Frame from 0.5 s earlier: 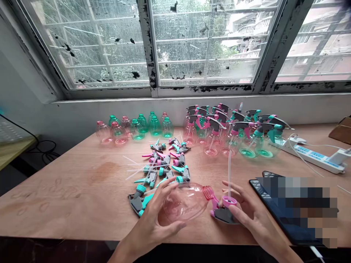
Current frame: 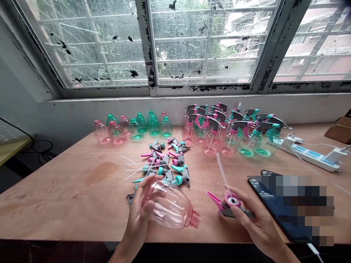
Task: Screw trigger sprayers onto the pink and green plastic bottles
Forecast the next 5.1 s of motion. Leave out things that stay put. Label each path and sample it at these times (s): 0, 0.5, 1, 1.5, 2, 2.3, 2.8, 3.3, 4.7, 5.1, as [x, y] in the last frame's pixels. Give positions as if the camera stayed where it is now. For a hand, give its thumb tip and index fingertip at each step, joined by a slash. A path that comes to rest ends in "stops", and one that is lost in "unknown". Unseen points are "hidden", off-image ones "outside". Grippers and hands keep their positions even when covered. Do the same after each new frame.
clear pink plastic bottle: [171, 207] [156, 189] [190, 207] [194, 207] [194, 209] [195, 208] [195, 209] [195, 209] [195, 205] [196, 207]
pink and grey trigger sprayer: [230, 205] [241, 223] [233, 217] [233, 213] [234, 212] [233, 211] stops
left hand: [149, 198]/[156, 178] [126, 193]/[142, 171] [182, 238]/[174, 182] [184, 229]/[175, 184] [185, 235]/[176, 184] [179, 222]/[172, 180] [179, 227]/[174, 184] [183, 232]/[175, 183] [182, 226]/[173, 182] [180, 225]/[174, 184]
right hand: [231, 208]/[226, 191] [235, 222]/[226, 213] [222, 218]/[220, 209] [221, 214]/[220, 209] [221, 212]/[219, 208] [221, 209]/[219, 206] stops

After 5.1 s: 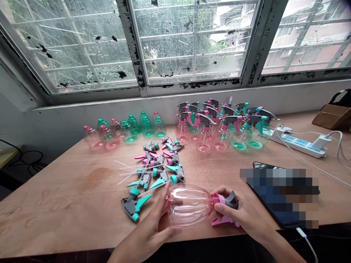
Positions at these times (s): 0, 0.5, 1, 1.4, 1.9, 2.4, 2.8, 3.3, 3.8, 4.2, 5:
left hand: [175, 226]/[168, 185] [177, 227]/[169, 185] [177, 228]/[169, 186] [178, 229]/[165, 182] [180, 235]/[168, 183] [176, 225]/[166, 182] [176, 229]/[168, 184] [177, 227]/[166, 185] [178, 231]/[167, 184] [178, 229]/[167, 184] [176, 229]/[168, 184]

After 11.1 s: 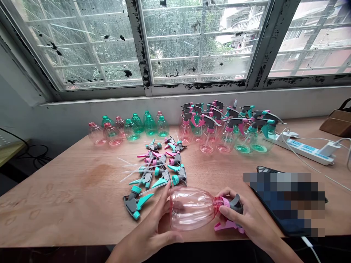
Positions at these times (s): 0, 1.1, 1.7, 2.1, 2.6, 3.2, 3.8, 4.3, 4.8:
right hand: [217, 205]/[218, 204] [216, 211]/[218, 207] [216, 212]/[217, 208] [216, 213]/[217, 208] [216, 212]/[218, 207] stops

